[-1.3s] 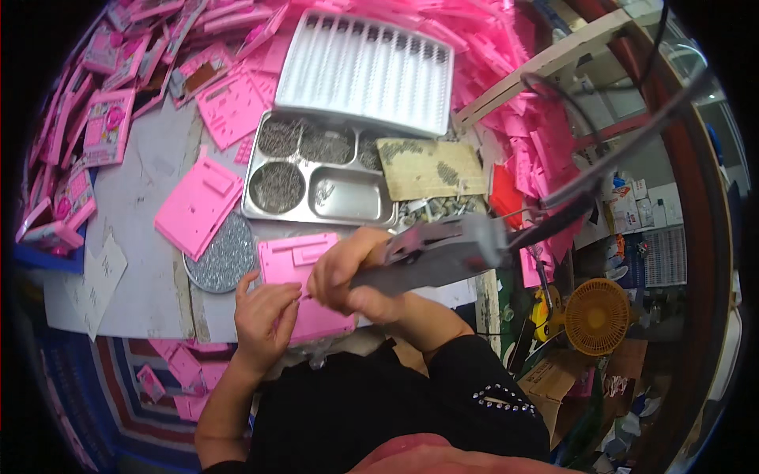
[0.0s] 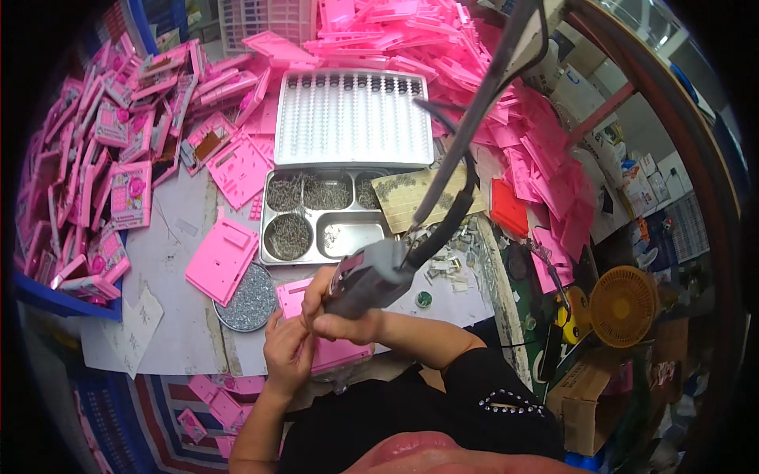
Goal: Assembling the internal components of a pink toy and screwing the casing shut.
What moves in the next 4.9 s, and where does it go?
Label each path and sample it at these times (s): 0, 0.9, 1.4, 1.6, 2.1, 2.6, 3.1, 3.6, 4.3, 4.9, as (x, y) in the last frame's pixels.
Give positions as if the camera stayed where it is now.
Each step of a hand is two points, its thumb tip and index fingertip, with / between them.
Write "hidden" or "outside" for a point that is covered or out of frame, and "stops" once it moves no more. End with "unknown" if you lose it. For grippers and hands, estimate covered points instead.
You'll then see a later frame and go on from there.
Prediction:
grey electric screwdriver: (365, 281) (311, 227) (300, 236) (305, 238) (293, 259) (288, 294) (291, 300) (296, 316) (304, 330) (299, 355)
left hand: (311, 335)/(313, 328) (256, 308)/(251, 310) (264, 309)/(255, 313) (271, 324)/(265, 321) (282, 324)/(276, 320) (290, 327)/(282, 326) (294, 331)/(285, 327) (253, 298)/(247, 298) (296, 353)/(287, 350) (308, 365)/(295, 358)
right hand: (314, 326)/(310, 303) (270, 251)/(268, 240) (261, 267)/(264, 265) (264, 267)/(275, 262) (264, 282)/(252, 268) (266, 316)/(264, 295) (271, 315)/(271, 296) (275, 338)/(278, 321) (279, 359)/(275, 338) (292, 374)/(287, 348)

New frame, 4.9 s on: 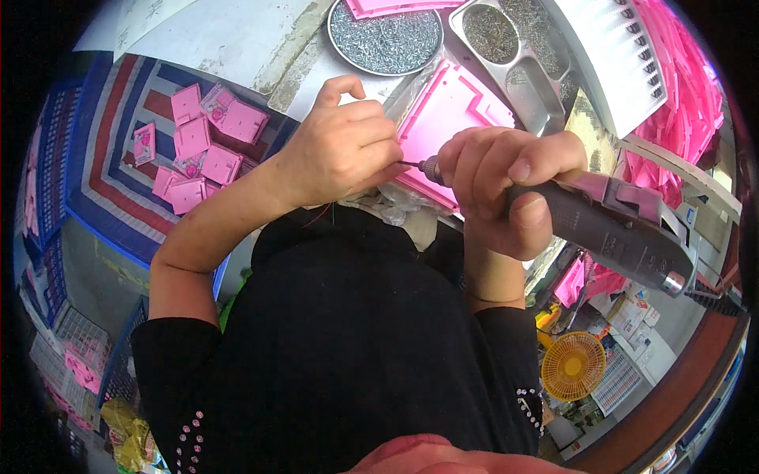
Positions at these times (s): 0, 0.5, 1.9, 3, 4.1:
grey electric screwdriver: (575, 216) (525, 226) (617, 242) (622, 211) (640, 273)
pink toy casing: (445, 124) (445, 124) (457, 143) (454, 141) (243, 113)
left hand: (397, 168)/(397, 148) (373, 190)/(361, 187) (469, 116)/(486, 97) (476, 119)/(486, 98) (193, 82)/(189, 60)
right hand: (527, 220)/(526, 167) (410, 189)/(433, 178) (583, 209)/(589, 183) (586, 169)/(592, 147) (631, 258)/(648, 231)

